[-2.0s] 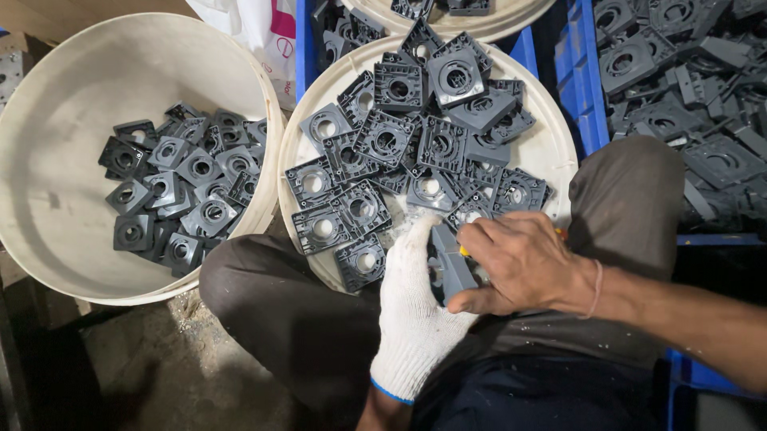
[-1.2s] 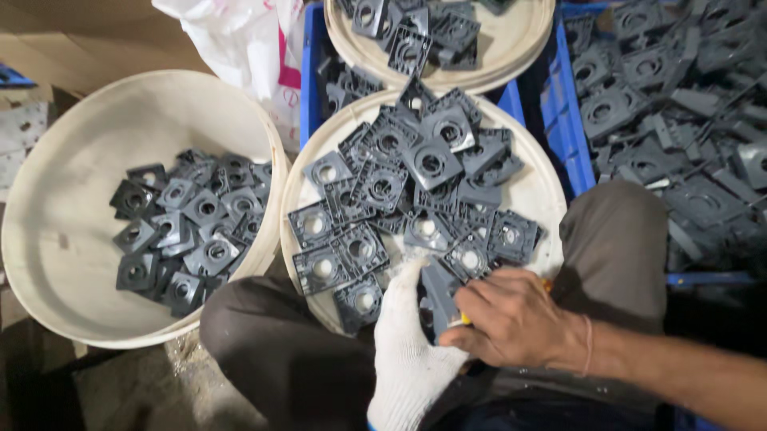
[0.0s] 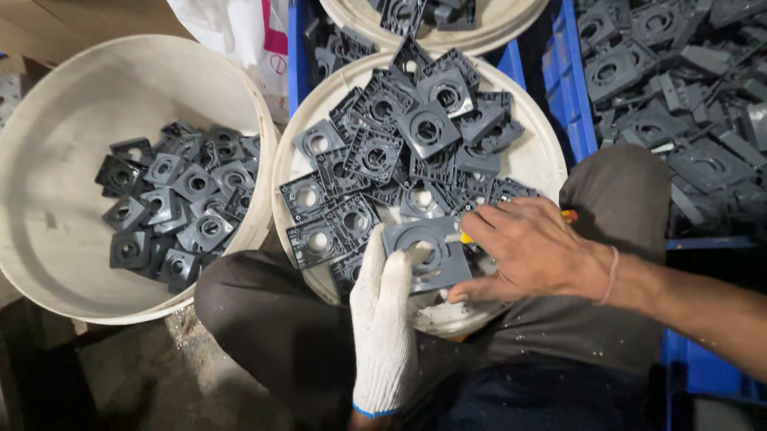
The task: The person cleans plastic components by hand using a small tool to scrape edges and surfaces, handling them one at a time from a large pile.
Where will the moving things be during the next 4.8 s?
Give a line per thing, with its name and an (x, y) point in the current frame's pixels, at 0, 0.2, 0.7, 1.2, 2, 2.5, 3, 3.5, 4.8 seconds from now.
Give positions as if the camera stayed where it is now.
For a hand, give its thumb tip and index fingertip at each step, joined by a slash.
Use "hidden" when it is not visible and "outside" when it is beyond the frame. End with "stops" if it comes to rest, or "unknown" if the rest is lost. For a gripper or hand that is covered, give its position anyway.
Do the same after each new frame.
yellow utility knife: (515, 227) (510, 229) (492, 227) (449, 242) (459, 235) (488, 263) (476, 283) (489, 255) (474, 274)
gray square plastic plate with round hole: (425, 254) (428, 252) (308, 229) (181, 241) stops
gray square plastic plate with round hole: hidden hidden (425, 254) (422, 252) (427, 259) (443, 277) (424, 287) (442, 284) (435, 277)
left hand: (396, 255)/(390, 221) (403, 252)/(403, 221) (287, 242)/(283, 205) (371, 274)/(360, 246) (369, 278)/(361, 252) (375, 277)/(365, 253) (414, 302)/(414, 234) (464, 300)/(417, 234) (492, 341)/(422, 230)
right hand: (453, 298)/(476, 234) (453, 295)/(477, 234) (464, 252)/(489, 237) (426, 261)/(449, 245) (441, 254)/(458, 247) (466, 283)/(469, 267) (460, 325)/(449, 297) (449, 335)/(461, 260) (476, 283)/(462, 278)

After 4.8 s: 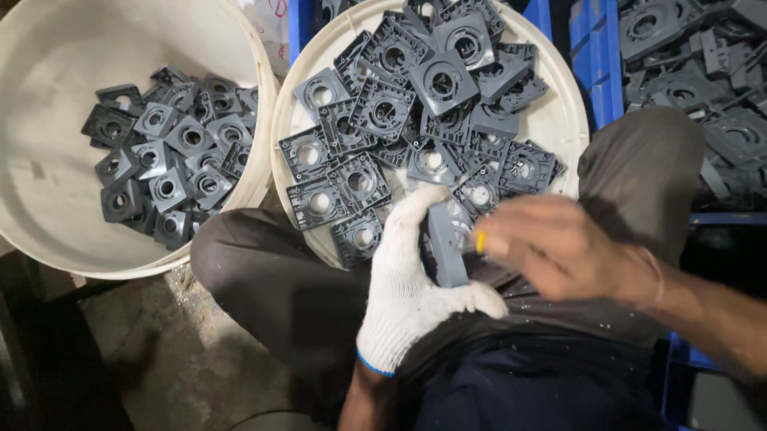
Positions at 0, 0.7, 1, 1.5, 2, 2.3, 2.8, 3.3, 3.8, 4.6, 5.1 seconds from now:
yellow utility knife: (489, 242) (477, 283) (498, 264) (503, 237) (513, 224) (514, 234) (518, 228) (500, 254) (490, 210) (520, 214) (501, 208)
gray square plastic plate with round hole: (447, 243) (436, 249) (440, 251) (463, 254) (458, 253) (454, 249) (457, 255) (455, 250) (490, 282) (427, 243) (340, 203)
left hand: (505, 312)/(435, 192) (507, 330)/(444, 200) (468, 251)/(431, 190) (501, 277)/(431, 189) (490, 280)/(439, 200) (478, 281)/(431, 203) (488, 285)/(437, 201) (491, 277)/(432, 196) (461, 260)/(474, 220) (406, 233)/(408, 202) (327, 209)/(328, 177)
right hand: (491, 251)/(476, 246) (488, 268)/(476, 252) (486, 304)/(475, 261) (466, 247)/(484, 252) (466, 301)/(475, 225) (456, 295)/(485, 241) (455, 302)/(484, 232) (461, 296)/(496, 257) (464, 244)/(454, 226) (458, 275)/(484, 221) (475, 242)/(500, 211)

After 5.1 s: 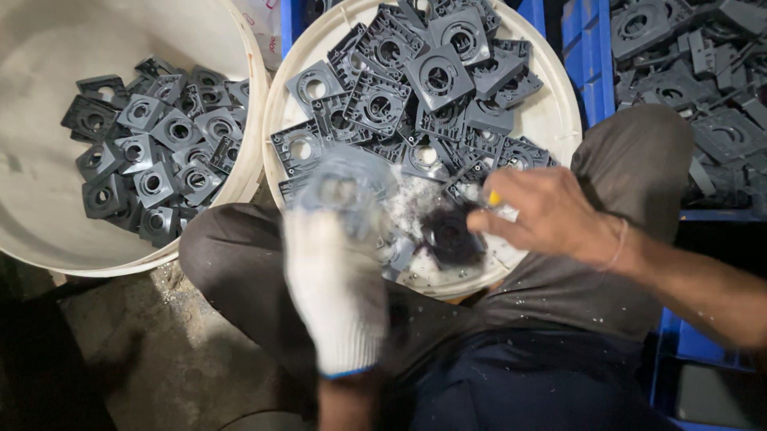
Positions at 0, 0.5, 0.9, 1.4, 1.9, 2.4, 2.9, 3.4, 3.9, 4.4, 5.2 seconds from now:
yellow utility knife: (499, 201) (506, 234) (478, 231) (492, 208) (521, 202) (485, 206) (509, 220) (503, 209) (501, 228) (494, 263) (480, 204)
gray square plastic plate with round hole: (342, 192) (119, 64) stops
gray square plastic plate with round hole: (453, 233) (451, 238) (455, 248) (426, 237) (449, 231) (443, 228) (440, 229) (455, 232) (448, 228) (440, 247) (452, 246)
left hand: (324, 201)/(324, 169) (402, 231)/(394, 203) (412, 239)/(393, 206) (471, 247)/(384, 177) (479, 301)/(436, 184) (472, 256)/(416, 174) (469, 249)/(414, 177) (480, 256)/(431, 180) (476, 258)/(418, 178) (426, 256)/(410, 189) (510, 301)/(451, 195)
right hand: (472, 235)/(497, 204) (465, 241)/(489, 240) (464, 242)/(480, 236) (455, 219)/(452, 215) (483, 215)/(466, 195) (464, 254)/(460, 193) (450, 263)/(482, 237) (457, 276)/(487, 219) (452, 260)/(476, 236) (472, 311)/(464, 254) (475, 206)/(471, 199)

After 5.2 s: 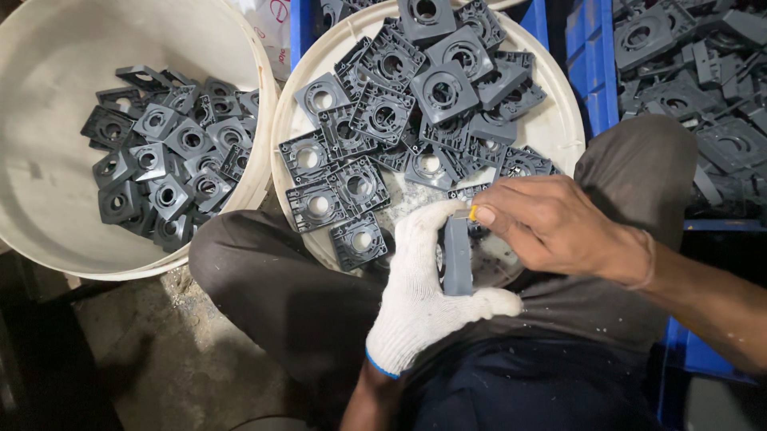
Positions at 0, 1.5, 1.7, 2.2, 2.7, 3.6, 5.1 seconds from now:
yellow utility knife: (484, 213) (470, 279) (488, 260) (471, 300) (510, 242) (532, 199) (380, 229)
gray square plastic plate with round hole: (457, 255) (436, 256) (446, 266) (441, 264) (441, 245) (439, 245) (83, 123)
gray square plastic plate with round hole: (360, 242) (360, 242) (360, 242) (360, 242) (360, 242) (360, 242) (378, 263)
left hand: (514, 310)/(455, 204) (502, 345)/(444, 196) (507, 353)/(451, 199) (509, 335)/(439, 200) (413, 241)/(393, 183) (400, 221)/(404, 190) (279, 247)/(290, 215)
right hand: (479, 216)/(475, 208) (477, 264)/(459, 262) (491, 273)/(469, 273) (474, 298)/(475, 283) (477, 239)/(475, 240) (478, 290)/(478, 209) (370, 247)/(383, 227)

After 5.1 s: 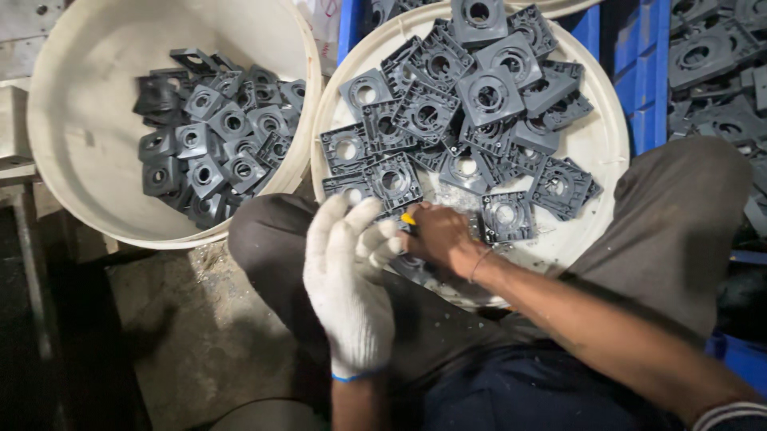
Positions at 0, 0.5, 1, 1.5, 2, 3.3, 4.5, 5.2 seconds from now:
yellow utility knife: (412, 221) (542, 209) (527, 231) (532, 214) (562, 245) (516, 236) (528, 224) (556, 232)
gray square plastic plate with round hole: (410, 254) (491, 237) (503, 241) (501, 244) (497, 244) (511, 251) (493, 246) (516, 248)
left hand: (334, 222)/(342, 195) (500, 278)/(441, 189) (526, 264)/(460, 176) (520, 274)/(477, 197) (511, 279)/(462, 201) (551, 328)/(489, 204) (517, 278)/(471, 199) (534, 281)/(480, 201)
right hand: (401, 238)/(415, 220) (505, 226)/(504, 205) (496, 281)/(507, 222) (525, 243)/(507, 208) (487, 291)/(524, 253) (516, 235)/(504, 226) (511, 246)/(505, 211) (500, 293)/(527, 238)

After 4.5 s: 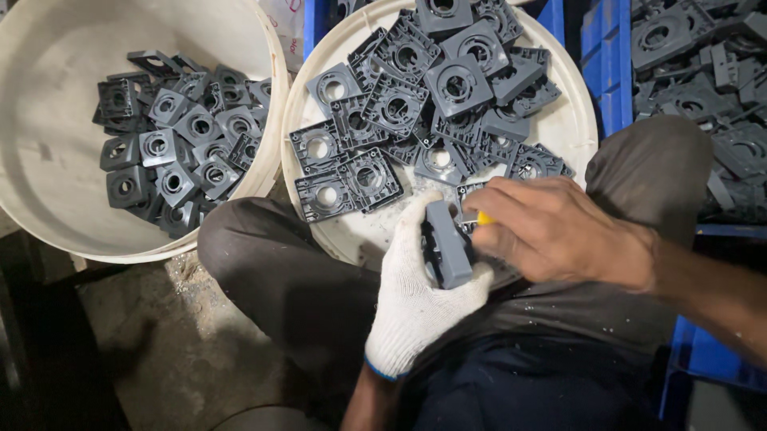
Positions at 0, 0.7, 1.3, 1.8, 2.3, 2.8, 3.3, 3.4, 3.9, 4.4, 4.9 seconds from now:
yellow utility knife: (491, 217) (521, 222) (513, 217) (514, 214) (514, 216) (507, 218) (515, 235) (513, 242) (517, 196) (531, 198) (535, 218)
gray square plastic plate with round hole: (446, 244) (462, 247) (469, 241) (470, 239) (469, 240) (442, 230) (455, 240) (458, 242) (500, 263) (440, 224) (441, 226)
left hand: (485, 271)/(435, 195) (502, 273)/(443, 196) (509, 267)/(437, 194) (514, 263)/(436, 190) (514, 260)/(434, 192) (474, 249)/(408, 178) (492, 272)/(434, 192) (493, 272)/(429, 192) (465, 242)/(489, 198) (412, 227)/(427, 198) (422, 231)/(435, 200)
right hand: (474, 240)/(469, 205) (470, 287)/(495, 229) (484, 284)/(498, 221) (490, 281)/(498, 221) (490, 281)/(498, 229) (488, 282)/(497, 218) (476, 286)/(504, 242) (478, 283)/(507, 243) (480, 224)/(468, 203) (465, 264)/(490, 202) (468, 262)/(502, 231)

